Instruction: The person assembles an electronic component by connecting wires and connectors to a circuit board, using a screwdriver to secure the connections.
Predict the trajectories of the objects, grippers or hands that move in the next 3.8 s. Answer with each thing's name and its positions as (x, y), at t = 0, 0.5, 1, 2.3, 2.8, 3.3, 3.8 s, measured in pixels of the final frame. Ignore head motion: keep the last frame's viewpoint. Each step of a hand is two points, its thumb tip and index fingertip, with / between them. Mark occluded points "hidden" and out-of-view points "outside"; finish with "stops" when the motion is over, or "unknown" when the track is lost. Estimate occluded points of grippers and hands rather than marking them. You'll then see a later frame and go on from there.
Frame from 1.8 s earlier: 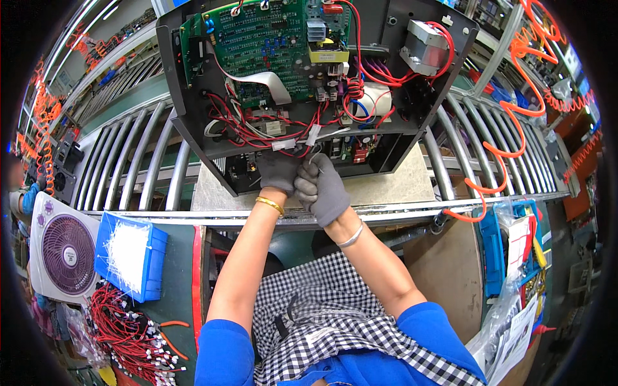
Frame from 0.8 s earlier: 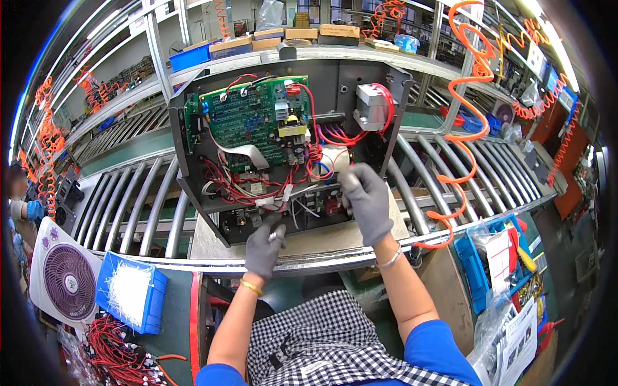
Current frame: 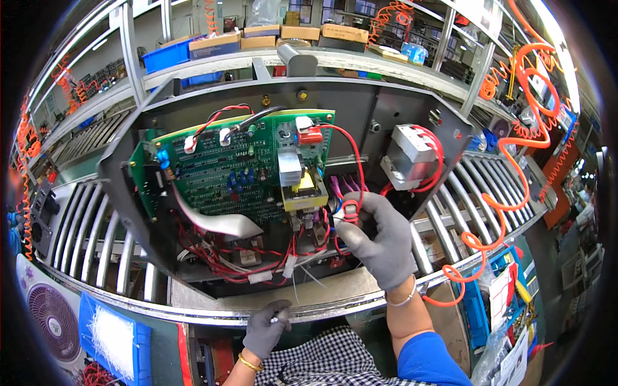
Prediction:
red wire with coiled ring: (351, 209) (340, 144) (340, 142) (323, 137) (326, 140) (325, 139) (333, 140)
bunch of white cable ties: (275, 319) (286, 345) (264, 334) hidden (310, 174) (310, 167) (325, 168)
left hand: (286, 313)/(287, 307) (306, 342)/(313, 332) (292, 329)/(299, 308) (351, 217)/(347, 231) (327, 160)/(302, 123) (319, 163)/(306, 135) (328, 161)/(321, 135)
right hand: (340, 226)/(351, 200) (337, 151)/(343, 144) (343, 150)/(346, 146) (331, 143)/(332, 146) (326, 152)/(324, 153) (344, 157)/(344, 142) (350, 159)/(342, 151)

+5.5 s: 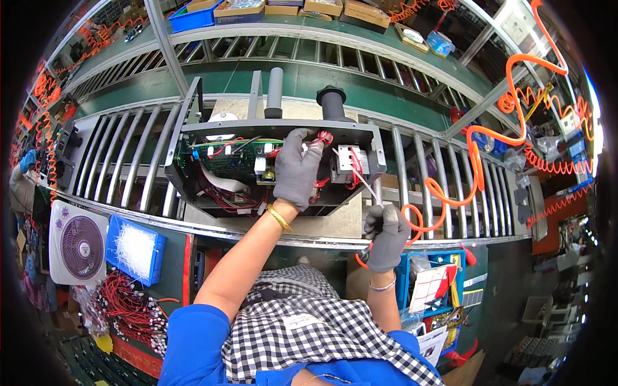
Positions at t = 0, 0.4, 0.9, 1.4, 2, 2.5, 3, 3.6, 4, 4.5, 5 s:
red wire with coiled ring: (324, 138) (334, 164) (329, 187) (322, 141) (321, 149) (321, 171) (305, 168) (300, 155) (299, 153) (292, 150) (292, 149)
white cable tie: (360, 177) (374, 174) (364, 165) (362, 165) (355, 173) (329, 170) (296, 151) (271, 141) (270, 140) (276, 142) (284, 143)
bunch of white cable ties: (305, 147) (314, 170) (316, 192) (315, 152) (313, 165) hidden hidden (243, 147) (238, 148) (243, 139) (258, 140)
left hand: (319, 143)/(312, 132) (330, 170)/(332, 151) (335, 195)/(335, 164) (337, 146)/(313, 133) (328, 160)/(319, 138) (323, 176)/(322, 155) (300, 174)/(317, 147) (250, 138)/(243, 131) (254, 143)/(253, 142) (261, 133)/(270, 136) (275, 136)/(280, 141)
right hand: (392, 205)/(373, 212) (396, 207)/(378, 208) (394, 197)/(381, 200) (391, 197)/(385, 196) (381, 204)/(377, 202) (353, 194)/(345, 191) (318, 167)/(315, 170) (309, 151)/(296, 160) (310, 158)/(301, 170) (304, 150)/(296, 161) (304, 147)/(297, 160)

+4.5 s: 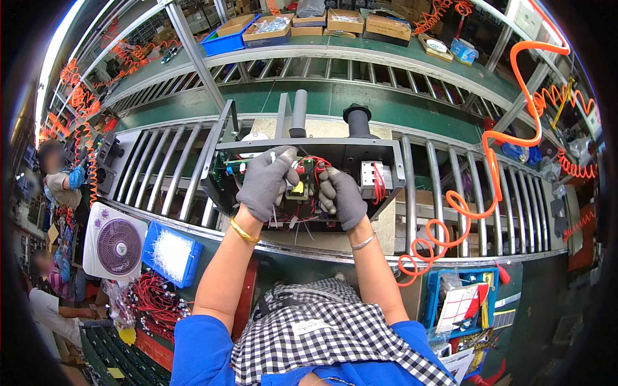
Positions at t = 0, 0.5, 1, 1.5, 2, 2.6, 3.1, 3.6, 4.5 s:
white cable tie: (304, 159) (312, 161) (324, 165) (330, 159) (330, 160) (331, 161) (328, 155) (325, 149) (324, 147)
bunch of white cable ties: (272, 156) (287, 158) (313, 154) (317, 145) (319, 144) (324, 144) (318, 149) (303, 136) hidden
left hand: (288, 151)/(298, 154) (302, 153)/(307, 159) (317, 157)/(313, 152) (328, 158)/(312, 153) (322, 159)/(312, 153) (329, 162)/(320, 151) (324, 160)/(319, 154) (312, 149)/(315, 129) (315, 148)/(339, 112)
right hand: (332, 167)/(324, 178) (331, 164)/(325, 177) (329, 167)/(322, 176) (335, 162)/(339, 156) (334, 165)/(339, 156) (332, 164)/(338, 157) (335, 159)/(337, 150) (338, 146)/(341, 141) (334, 146)/(324, 148)

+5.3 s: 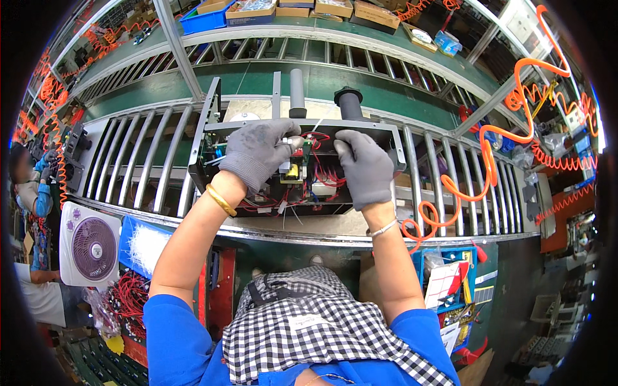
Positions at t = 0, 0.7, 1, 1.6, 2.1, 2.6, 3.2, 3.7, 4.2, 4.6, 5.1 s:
bunch of white cable ties: (287, 141) (230, 133) (223, 132) (225, 129) (267, 104) (237, 223) (246, 251) (263, 259) stops
left hand: (300, 142)/(294, 134) (306, 129)/(311, 85) (306, 131)/(307, 91) (306, 132)/(310, 96) (295, 116)/(290, 72) (258, 214)/(259, 192) (260, 246)/(261, 234) (274, 257)/(276, 245) stops
right hand: (337, 144)/(340, 139) (325, 119)/(331, 118) (322, 123)/(328, 122) (322, 120)/(318, 130) (353, 144)/(362, 141) (352, 137)/(362, 144) (345, 204)/(348, 197) (325, 176)/(329, 174) (326, 183)/(326, 177) (335, 173)/(333, 171) (327, 193)/(343, 174)

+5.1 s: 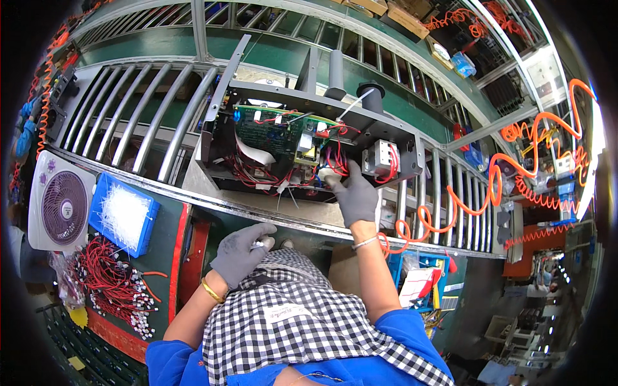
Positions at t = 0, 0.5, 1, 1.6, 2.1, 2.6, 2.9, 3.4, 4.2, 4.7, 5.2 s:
bunch of white cable ties: (259, 244) (266, 245) (261, 245) (164, 252) (117, 317) (97, 290) (85, 272) (69, 238) (33, 238) hidden (161, 212)
red and black lead with connector: hidden hidden hidden hidden hidden hidden hidden hidden hidden (57, 217) (256, 281)
left hand: (271, 243)/(271, 231) (277, 244)/(278, 232) (271, 245)/(271, 233) (165, 247)/(164, 242) (113, 309)/(114, 309) (79, 269)/(79, 275) (86, 234)/(83, 233) (70, 237)/(65, 231) unknown
right hand: (330, 180)/(347, 165) (324, 171)/(343, 169) (328, 172)/(344, 168) (262, 203)/(259, 197) (203, 229)/(200, 222) (194, 240)/(191, 234) (187, 249)/(186, 243) (184, 254)/(183, 248) (146, 257)/(146, 249) (126, 152)/(101, 152) (351, 213)/(322, 187)

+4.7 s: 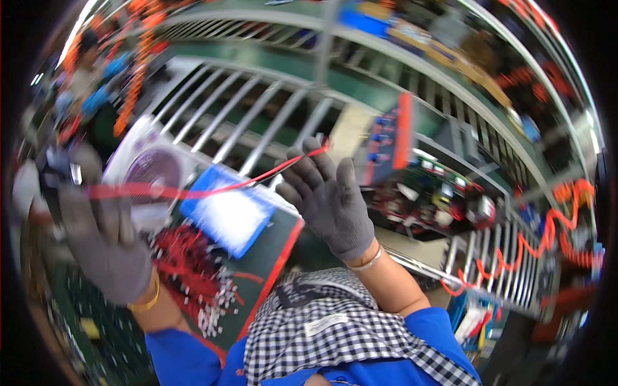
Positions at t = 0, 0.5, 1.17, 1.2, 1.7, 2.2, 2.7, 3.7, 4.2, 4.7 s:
bunch of white cable ties: (75, 174) (321, 221) (370, 236) (372, 240) (434, 228) (483, 204) (448, 188) (405, 210) (390, 242) (383, 213)
red and black lead with connector: (208, 192) (387, 293) (430, 270) (429, 273) (459, 223) (492, 208) (491, 207) (456, 197) (451, 216) (449, 203)
left hand: (78, 194)/(84, 163) (343, 223)/(338, 208) (387, 243)/(382, 235) (389, 247)/(382, 239) (446, 228)/(445, 215) (487, 205)/(490, 191) (480, 204)/(481, 195) (413, 205)/(409, 200) (399, 240)/(395, 235) (395, 209)/(390, 204)
right hand: (355, 162)/(302, 148) (476, 241)/(461, 222) (488, 271)/(475, 256) (492, 266)/(477, 253) (497, 227)/(498, 221) (496, 214)/(489, 214) (499, 212)/(489, 212) (488, 215)/(483, 206) (496, 202)/(493, 196) (497, 202)/(493, 195)

